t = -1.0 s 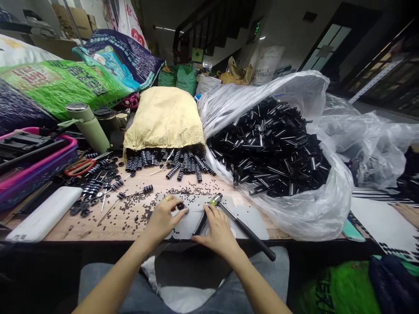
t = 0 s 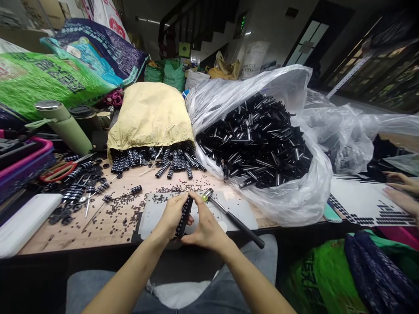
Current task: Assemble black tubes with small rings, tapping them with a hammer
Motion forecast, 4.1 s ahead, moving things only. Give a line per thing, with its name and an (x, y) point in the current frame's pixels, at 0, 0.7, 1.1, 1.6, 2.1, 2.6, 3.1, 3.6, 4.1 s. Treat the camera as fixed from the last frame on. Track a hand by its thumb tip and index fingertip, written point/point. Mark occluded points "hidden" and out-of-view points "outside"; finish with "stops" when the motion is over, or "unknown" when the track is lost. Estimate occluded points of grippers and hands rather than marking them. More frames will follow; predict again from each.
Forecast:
small hammer with yellow-green head and black handle: (234, 218) (231, 220) (227, 218) (183, 238) (225, 214) (232, 221) stops
black plastic tube piece: (187, 216) (195, 208) (188, 210) (187, 211) (193, 238) hidden hidden hidden hidden
row of small black rings: (183, 216) (190, 209) (184, 210) (189, 223) (193, 236) hidden hidden hidden hidden
black plastic tube piece: hidden hidden hidden hidden hidden (224, 172) (207, 203) (196, 212) (185, 220)
row of small black rings: hidden hidden hidden hidden hidden (163, 166) (194, 208) (178, 213) (180, 219)
left hand: (191, 194)/(192, 201) (185, 214)/(195, 204) (180, 215)/(191, 207) (198, 231)/(196, 208) (171, 184)/(171, 180) (168, 169)/(168, 166) (201, 212)/(197, 213) (187, 199)/(189, 192) (185, 199)/(189, 199)
right hand: (184, 239)/(190, 194) (203, 218)/(209, 201) (226, 219)/(225, 227) (193, 233)/(196, 242) (227, 213)/(232, 219) (225, 178)/(228, 176) (205, 196)/(207, 200) (188, 236)/(200, 190) (177, 253)/(191, 196)

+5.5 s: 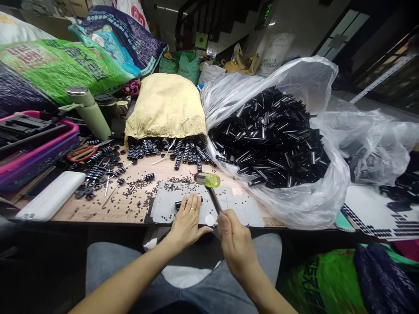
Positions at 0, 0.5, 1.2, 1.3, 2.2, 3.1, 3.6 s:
small hammer with yellow-green head and black handle: (221, 215) (224, 208) (238, 211) stops
black plastic tube piece: (188, 204) (201, 225) hidden hidden hidden hidden hidden
row of small black rings: (187, 205) (201, 224) hidden hidden hidden hidden hidden
black plastic tube piece: hidden hidden (223, 157) (217, 157) (203, 211) (198, 210) (194, 208)
row of small black rings: hidden hidden (177, 157) (179, 161) (184, 198) (190, 204) (191, 208)
left hand: (207, 224)/(202, 199) (197, 197)/(198, 189) (186, 166)/(186, 159) (186, 164)/(186, 160) (185, 202)/(185, 190) (195, 185)/(200, 186) (200, 187)/(203, 196)
right hand: (219, 217)/(215, 227) (223, 207)/(225, 216) (224, 160)/(221, 159) (217, 163)/(214, 163) (193, 231)/(205, 194) (192, 238)/(205, 187) (190, 228)/(199, 188)

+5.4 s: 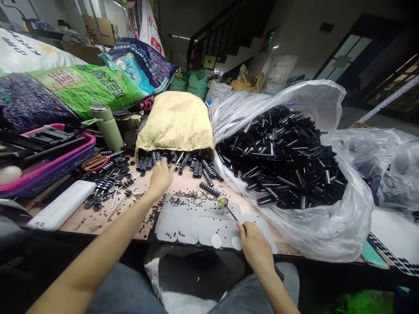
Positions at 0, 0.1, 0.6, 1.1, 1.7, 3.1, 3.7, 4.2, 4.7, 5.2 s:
small hammer with yellow-green head and black handle: (242, 228) (242, 230) (238, 224) (246, 238) (246, 238) (246, 238) (246, 238) (246, 238) (247, 233) (245, 240)
black plastic tube piece: hidden hidden hidden (243, 173) (201, 228) (208, 231) (199, 231) (201, 226) (202, 219) (203, 219)
row of small black rings: hidden hidden hidden (175, 172) hidden (189, 218) (194, 230) (197, 226) (200, 219) (200, 220)
right hand: (238, 226)/(243, 234) (237, 227)/(242, 234) (235, 218)/(238, 222) (236, 170)/(233, 171) (203, 246)/(205, 212) (203, 258)/(213, 209) (194, 257)/(204, 206) (196, 243)/(207, 206) (244, 232)/(246, 236) (241, 238)/(237, 249)

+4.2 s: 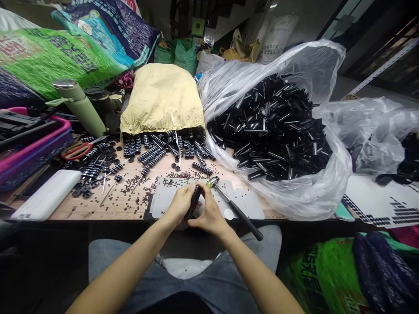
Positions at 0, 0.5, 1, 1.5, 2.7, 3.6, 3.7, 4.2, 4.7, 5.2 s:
small hammer with yellow-green head and black handle: (236, 208) (238, 204) (235, 209) (225, 214) (239, 204) stops
black plastic tube piece: hidden hidden hidden hidden (241, 155) (199, 170) (194, 174) (201, 191) (195, 200) (199, 194)
row of small black rings: hidden hidden hidden hidden (176, 179) (188, 188) (184, 187) (186, 191) (189, 199) (196, 195)
left hand: (198, 188)/(201, 189) (191, 198)/(199, 190) (191, 200)/(200, 192) (214, 217)/(206, 190) (173, 182)/(175, 178) (197, 171)/(194, 174) (195, 171)/(191, 174) (192, 177)/(195, 176) (196, 182)/(199, 183) (202, 194)/(203, 184)
right hand: (191, 217)/(199, 184) (235, 203)/(237, 207) (232, 209)/(228, 218) (222, 216)/(217, 225) (239, 159)/(238, 157) (206, 175)/(206, 174) (200, 185)/(202, 180) (199, 209)/(203, 171) (194, 220)/(199, 178) (194, 210)/(202, 182)

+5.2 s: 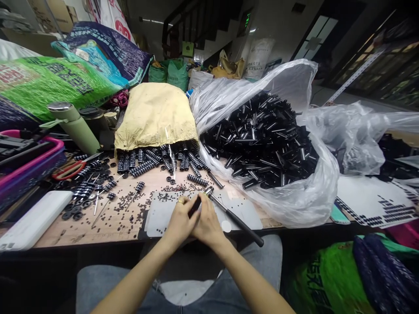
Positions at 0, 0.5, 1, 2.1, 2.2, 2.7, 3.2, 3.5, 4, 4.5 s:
small hammer with yellow-green head and black handle: (233, 215) (230, 212) (213, 232) (227, 221) stops
black plastic tube piece: (194, 207) (192, 205) (185, 213) hidden hidden hidden hidden hidden hidden hidden
row of small black rings: (191, 208) (189, 206) (184, 213) hidden hidden hidden hidden hidden hidden hidden
black plastic tube piece: (215, 180) (215, 180) (215, 180) (211, 178) (212, 178) (193, 213) (191, 204) (211, 212) (188, 221) (194, 209)
row of small black rings: hidden hidden hidden (136, 169) (144, 171) (189, 201) (180, 205) (177, 209) (184, 218) (191, 209)
left hand: (197, 207)/(199, 196) (184, 211)/(195, 203) (206, 228)/(201, 203) (138, 173)/(139, 170) (145, 172)/(144, 168) (193, 206)/(195, 201) (186, 192)/(186, 190) (182, 191)/(187, 189) (191, 195)/(192, 201) (198, 209)/(198, 197)
right hand: (190, 224)/(197, 194) (231, 213)/(232, 220) (214, 231)/(211, 239) (220, 184)/(216, 183) (219, 185)/(215, 183) (199, 202)/(196, 201) (187, 224)/(195, 189) (205, 231)/(211, 195) (187, 240)/(192, 195) (188, 225)/(197, 195)

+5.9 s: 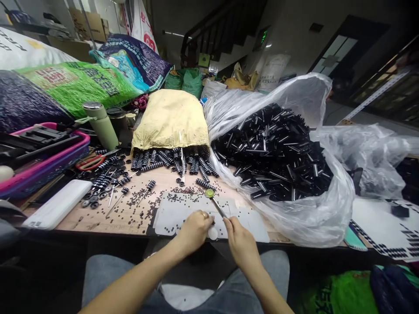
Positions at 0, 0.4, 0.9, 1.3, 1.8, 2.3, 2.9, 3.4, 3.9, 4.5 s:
small hammer with yellow-green head and black handle: (226, 220) (242, 218) (246, 224) (246, 224) (246, 224) (246, 224) (246, 224) (246, 224) (240, 225) (212, 226)
black plastic tube piece: hidden hidden (242, 170) (198, 197) (202, 214) (204, 217) (194, 218) (204, 211) (200, 211) (192, 214)
row of small black rings: hidden hidden (166, 167) (187, 200) (188, 202) (184, 202) (189, 218) (200, 212) (198, 212) (190, 214)
right hand: (226, 221)/(228, 230) (234, 216)/(238, 218) (234, 170)/(237, 167) (203, 207)/(201, 204) (196, 233)/(206, 196) (198, 234)/(210, 200) (190, 244)/(197, 195) (200, 223)/(207, 199) (238, 227)/(236, 236) (211, 228)/(212, 239)

